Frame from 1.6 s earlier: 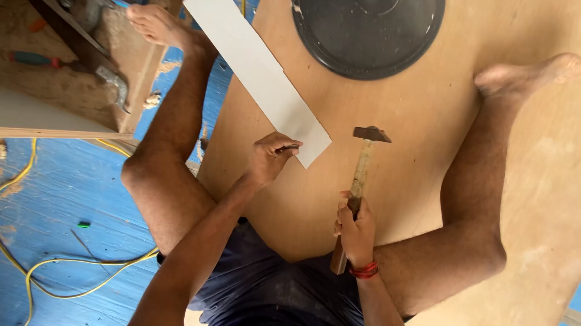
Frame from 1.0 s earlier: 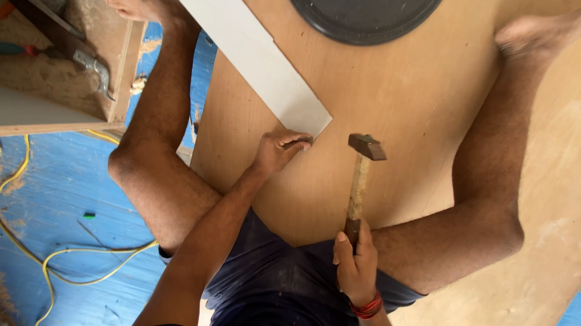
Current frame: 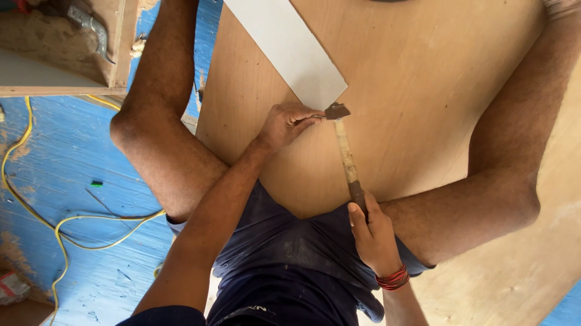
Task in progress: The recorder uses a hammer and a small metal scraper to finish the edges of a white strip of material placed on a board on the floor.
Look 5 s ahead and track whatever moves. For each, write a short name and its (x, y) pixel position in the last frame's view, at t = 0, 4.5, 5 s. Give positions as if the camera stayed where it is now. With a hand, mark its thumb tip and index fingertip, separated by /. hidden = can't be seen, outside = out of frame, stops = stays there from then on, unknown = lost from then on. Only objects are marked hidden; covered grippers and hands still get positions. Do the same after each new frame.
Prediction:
left hand: (318, 119)/(321, 112) outside outside

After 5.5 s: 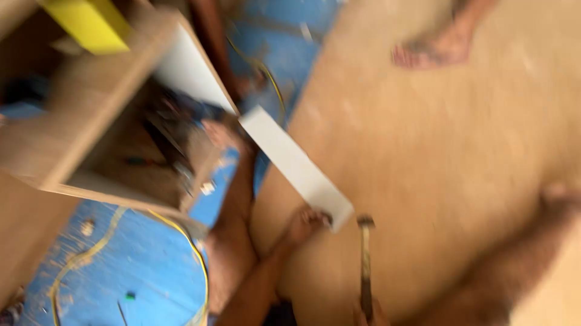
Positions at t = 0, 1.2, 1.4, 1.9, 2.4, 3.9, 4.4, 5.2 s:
wooden-handled hammer: (366, 272) (372, 280) (377, 283) (370, 285) (385, 290) (372, 279) (385, 292) (385, 289)
small dark metal scraper: (325, 217) (344, 238) (345, 239) (341, 239) (345, 229) (343, 229) (331, 213) (343, 225)
left hand: (314, 209)/(313, 206) (346, 243)/(348, 239) (346, 243)/(349, 240) (344, 242)/(346, 239) (346, 231)/(347, 227) (345, 233)/(348, 229) (333, 217)/(334, 216) (344, 228)/(345, 224)
right hand: (355, 308)/(360, 300) (378, 320)/(389, 295) outside/(388, 303) outside/(384, 300) outside/(395, 311) outside/(383, 299) outside/(395, 314) outside/(396, 313)

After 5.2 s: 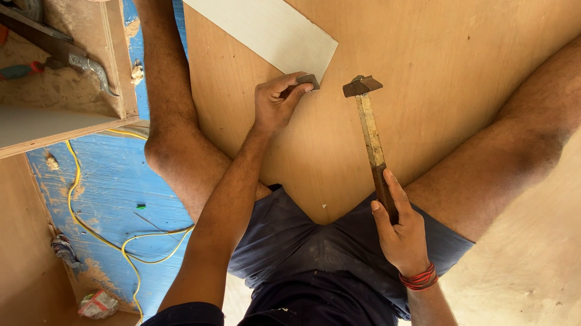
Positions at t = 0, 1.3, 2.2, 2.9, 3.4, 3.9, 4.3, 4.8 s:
wooden-handled hammer: (374, 149) (379, 144) (371, 147) (354, 138) (366, 143) (382, 145) (375, 145) (362, 145)
right hand: (375, 203)/(389, 172) (381, 199)/(393, 165) (377, 201)/(388, 167) (373, 189)/(373, 156) (379, 197)/(382, 161) (384, 200)/(399, 165) (381, 200)/(393, 165) (377, 194)/(382, 160)

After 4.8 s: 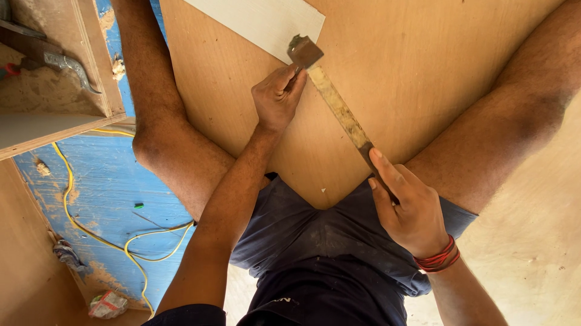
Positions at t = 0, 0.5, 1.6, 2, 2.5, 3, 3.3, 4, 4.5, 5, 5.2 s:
wooden-handled hammer: (355, 131) (350, 126) (366, 140) (365, 138) (349, 122) (344, 124) (346, 127) (361, 129) (358, 125) (361, 131) (352, 126)
right hand: (373, 181)/(376, 145) (375, 175)/(371, 140) (375, 192)/(385, 157) (373, 191)/(383, 156) (364, 171)/(369, 136) (360, 175)/(364, 139) (363, 175)/(367, 139) (369, 181)/(379, 147) (369, 179)/(377, 144) stops

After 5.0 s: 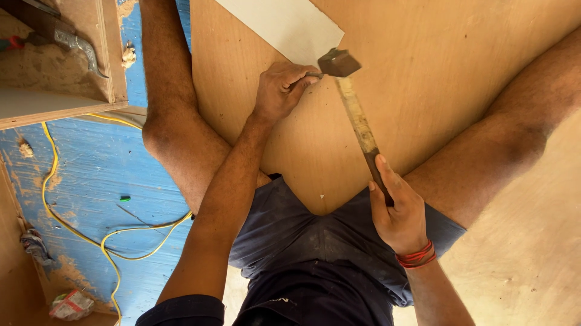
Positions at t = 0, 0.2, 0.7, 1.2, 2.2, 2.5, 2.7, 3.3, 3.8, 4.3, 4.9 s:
wooden-handled hammer: (365, 138) (357, 132) (375, 131) (368, 134) (361, 132) (365, 131) (384, 130) (371, 134) (362, 129) (356, 129) (371, 137)
small dark metal scraper: (313, 75) (307, 75) (309, 68) (310, 67) (311, 70) (308, 67) (306, 64) (308, 63) (309, 65) (306, 77) (281, 56)
left hand: (317, 79)/(317, 72) (314, 79)/(312, 70) (314, 73)/(314, 65) (315, 73)/(313, 63) (316, 74)/(315, 65) (313, 75)/(313, 65) (310, 69)/(309, 59) (312, 69)/(309, 56) (315, 69)/(311, 56) (313, 74)/(310, 64) (284, 58)/(286, 53)
right hand: (371, 182)/(378, 151) (371, 182)/(376, 150) (374, 184)/(390, 153) (370, 185)/(384, 153) (368, 175)/(373, 142) (377, 179)/(383, 148) (383, 181)/(397, 149) (374, 185)/(386, 153) (368, 180)/(379, 147) (372, 176)/(374, 142) (376, 186)/(385, 157)

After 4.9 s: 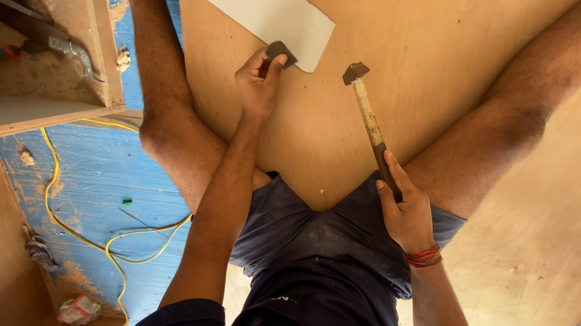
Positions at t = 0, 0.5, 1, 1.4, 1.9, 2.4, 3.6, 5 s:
wooden-handled hammer: (374, 133) (370, 137) (372, 133) (372, 91) (351, 113) (370, 117) (352, 123) (366, 124)
small dark metal scraper: (281, 53) (307, 61) (289, 44) (211, 29) outside (286, 67) (301, 69) (300, 67)
white laminate strip: (280, 20) (280, 20) (280, 20) (280, 20) (274, 31) (287, 26) stops
left hand: (284, 55)/(285, 50) (309, 60)/(310, 58) (296, 48)/(300, 44) (212, 27)/(194, 15) outside (292, 64)/(287, 60) (304, 72)/(303, 62) (304, 72)/(304, 64)
right hand: (380, 184)/(389, 153) (376, 185)/(385, 155) (378, 183)/(393, 151) (374, 138)/(388, 104) (361, 166)/(365, 130) (368, 170)/(383, 136) (363, 178)/(373, 144) (370, 178)/(384, 147)

